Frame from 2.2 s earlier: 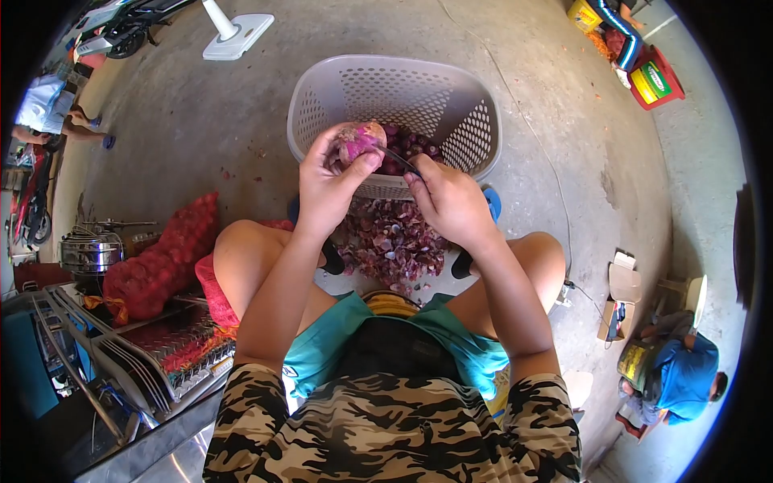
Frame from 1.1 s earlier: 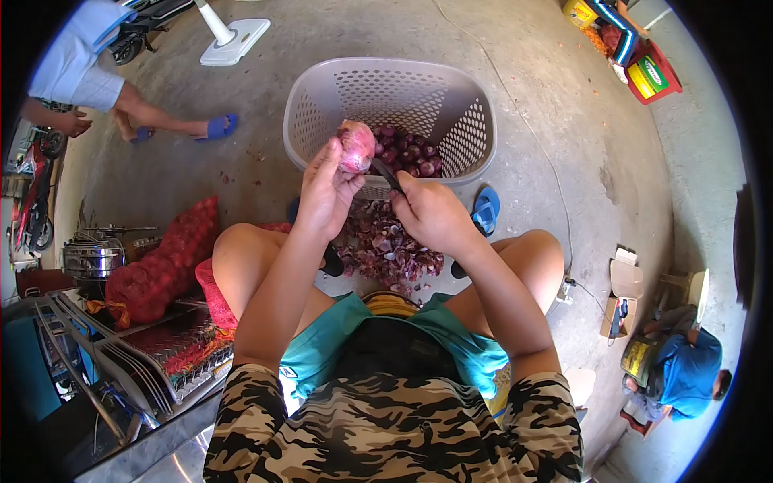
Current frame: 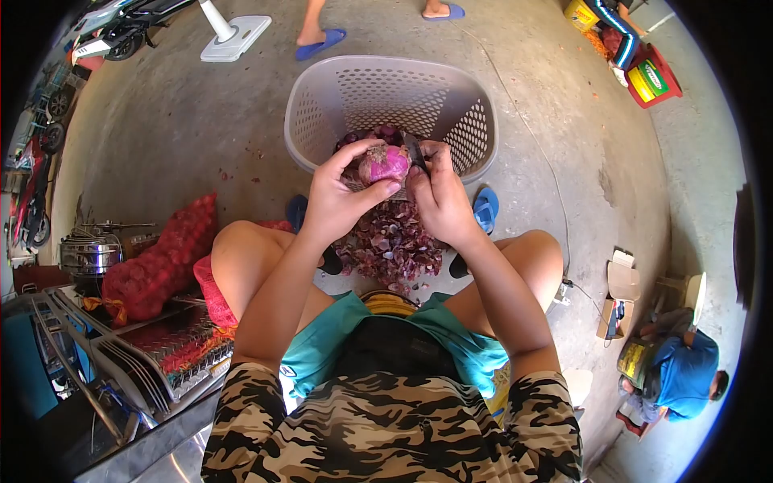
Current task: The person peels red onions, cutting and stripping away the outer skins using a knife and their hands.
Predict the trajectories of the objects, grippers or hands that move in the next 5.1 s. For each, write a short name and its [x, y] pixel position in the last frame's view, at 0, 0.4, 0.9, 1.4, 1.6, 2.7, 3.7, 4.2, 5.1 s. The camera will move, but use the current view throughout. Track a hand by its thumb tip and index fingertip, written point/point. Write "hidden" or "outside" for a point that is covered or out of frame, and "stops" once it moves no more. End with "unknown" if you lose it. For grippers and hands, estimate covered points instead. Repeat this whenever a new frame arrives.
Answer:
red onion: [384, 165] [380, 161] [371, 157] stops
small knife: [418, 158] [419, 151] [430, 159] [407, 173] [406, 172] [406, 168] [404, 168] stops
left hand: [392, 185]/[383, 145] [389, 180]/[378, 137] [372, 167]/[367, 133] [375, 164]/[368, 137] [377, 163]/[372, 135] [373, 164]/[367, 138] [385, 169]/[372, 142] [382, 173]/[370, 143] [386, 176]/[372, 146]
right hand: [413, 171]/[417, 149] [417, 172]/[417, 158] [425, 178]/[422, 165] [409, 189]/[417, 164] [406, 186]/[413, 151] [409, 184]/[412, 151] [404, 186]/[407, 150] stops

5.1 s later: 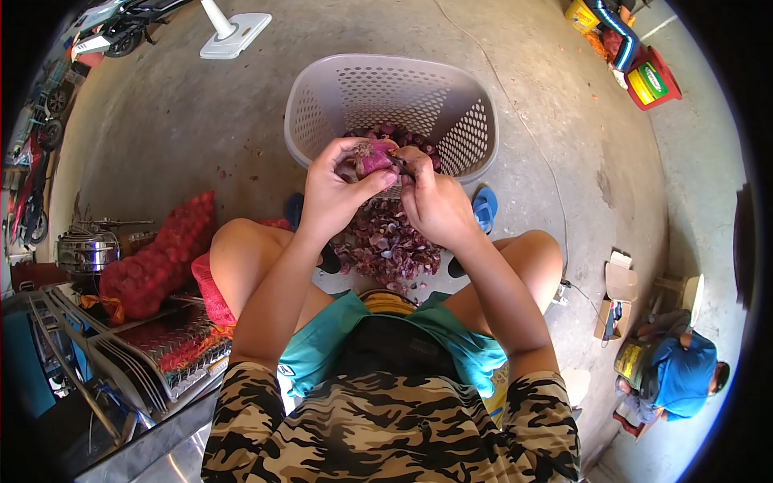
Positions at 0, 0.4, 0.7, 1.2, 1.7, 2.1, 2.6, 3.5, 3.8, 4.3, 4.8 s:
small knife: [401, 165] [403, 168] [408, 164] [404, 168] [407, 164] [399, 166] [410, 159] [404, 166] [410, 162] [412, 163] [416, 160]
right hand: [403, 185]/[404, 149] [404, 183]/[405, 150] [405, 181]/[410, 147] [402, 184]/[408, 151] [405, 180]/[411, 149] [398, 184]/[411, 155] [405, 177]/[419, 150] [400, 181]/[411, 152] [403, 178]/[414, 149] [402, 175]/[411, 154] [409, 172]/[421, 158]

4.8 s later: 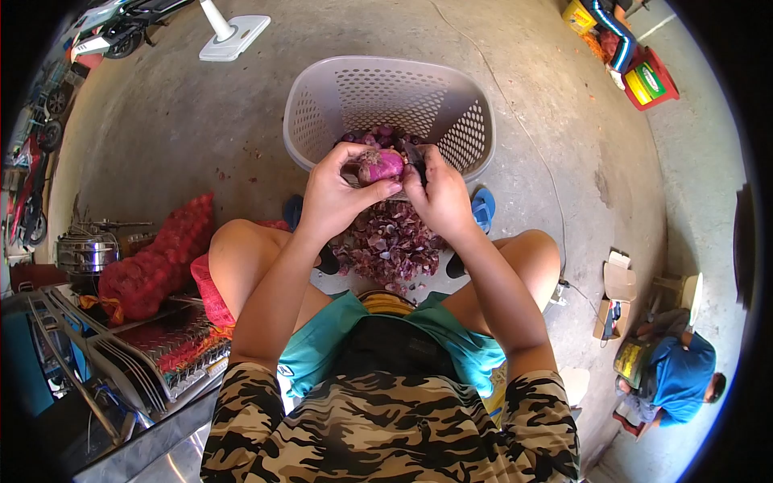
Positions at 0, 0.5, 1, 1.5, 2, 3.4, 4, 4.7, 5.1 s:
red onion: [380, 168] [373, 163] [373, 165] [378, 165] [375, 167] [376, 164] [374, 161] [363, 149] [362, 155]
small knife: [414, 161] [405, 166] [398, 170] [405, 155] [414, 162] [423, 157] [431, 152] [398, 168] [396, 163]
left hand: [389, 185]/[375, 156] [382, 176]/[370, 154] [384, 182]/[367, 157] [387, 179]/[372, 155] [387, 183]/[374, 157] [379, 169]/[377, 147] [383, 176]/[379, 144] [368, 161]/[359, 130] [371, 165]/[357, 136]
right hand: [407, 172]/[419, 158] [400, 179]/[410, 152] [396, 182]/[402, 154] [403, 173]/[411, 150] [402, 170]/[410, 159] [398, 171]/[406, 156] [408, 160]/[410, 156] [397, 182]/[404, 161] [395, 178]/[404, 161]

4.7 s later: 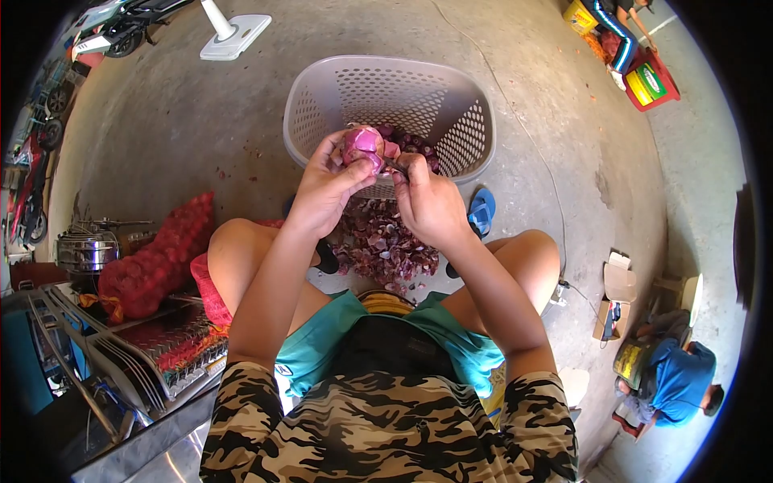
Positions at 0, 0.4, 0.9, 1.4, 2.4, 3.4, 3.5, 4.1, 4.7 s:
red onion: [362, 149] [362, 154] [366, 161] [372, 165] stops
small knife: [397, 168] [396, 163] [418, 164] [427, 163] [431, 158] [437, 152] [437, 152] [429, 164] [399, 166]
left hand: [367, 160]/[359, 129] [370, 164]/[356, 136] [389, 185]/[363, 143] [389, 191]/[370, 146] [388, 188]/[379, 145] [356, 171]/[370, 142] [354, 168]/[372, 142] [362, 166]/[368, 141] [372, 173]/[371, 148]
right hand: [396, 182]/[404, 161] [395, 177]/[403, 160] [394, 174]/[400, 157] [408, 173]/[414, 162] [411, 166]/[420, 157] [410, 166]/[410, 161] [412, 164]/[412, 160] [402, 176]/[417, 144] [398, 177]/[406, 144]

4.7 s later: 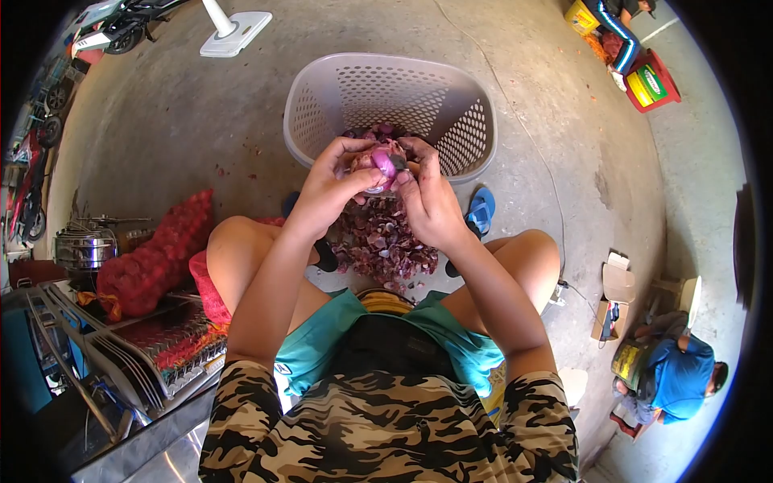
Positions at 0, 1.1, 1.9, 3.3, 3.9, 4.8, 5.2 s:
small knife: [401, 164] [408, 154] [421, 147] [401, 161] stops
left hand: [373, 171]/[373, 146] [385, 187]/[372, 146] [365, 177]/[376, 144] [383, 175]/[383, 148] [383, 176]/[382, 148] [383, 181]/[381, 150] [378, 189]/[380, 154]
right hand: [400, 175]/[408, 143] [408, 169]/[410, 150] [416, 159]/[416, 148] [399, 179]/[400, 153] [402, 180]/[403, 152] [401, 175]/[402, 155] [400, 178]/[402, 159]

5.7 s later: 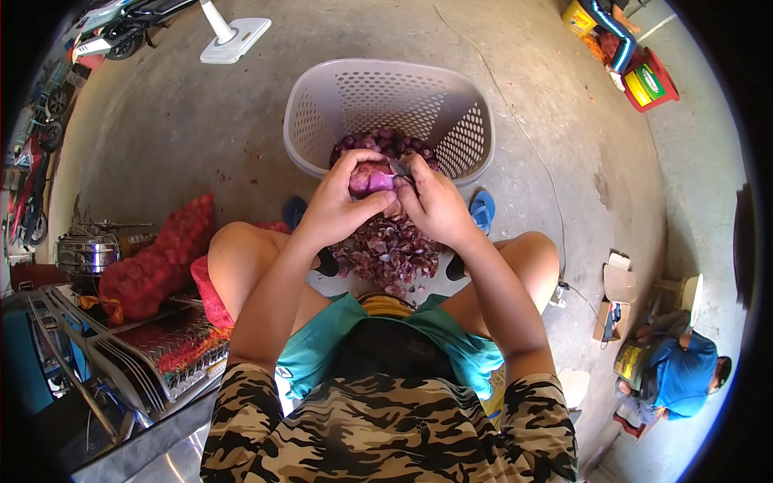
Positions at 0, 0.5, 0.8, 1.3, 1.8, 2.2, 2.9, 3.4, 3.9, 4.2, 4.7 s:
red onion: [372, 181] [370, 179] [368, 175] [375, 171] [380, 180] [376, 177] [374, 172] [379, 179] [349, 160] [345, 158] [350, 170]
small knife: [402, 173] [400, 177] [401, 175] [408, 180] [426, 174] [434, 171] [425, 165] [440, 156] [434, 167] [397, 190] [396, 182]
left hand: [388, 194]/[381, 162] [385, 188]/[375, 156] [382, 185]/[365, 150] [393, 188]/[378, 149] [383, 185]/[386, 152] [366, 173]/[387, 148] [390, 188]/[378, 144] [370, 171]/[389, 153] [329, 145]/[358, 139] [332, 141]/[346, 135] [333, 143]/[360, 150]
right hand: [398, 189]/[404, 172] [395, 191]/[405, 175] [396, 189]/[406, 172] [394, 197]/[407, 176] [410, 186]/[409, 180] [414, 189]/[414, 178] [401, 180]/[405, 160] [412, 174]/[416, 162] [410, 199]/[413, 185] [395, 215]/[398, 188] [386, 205]/[408, 179]

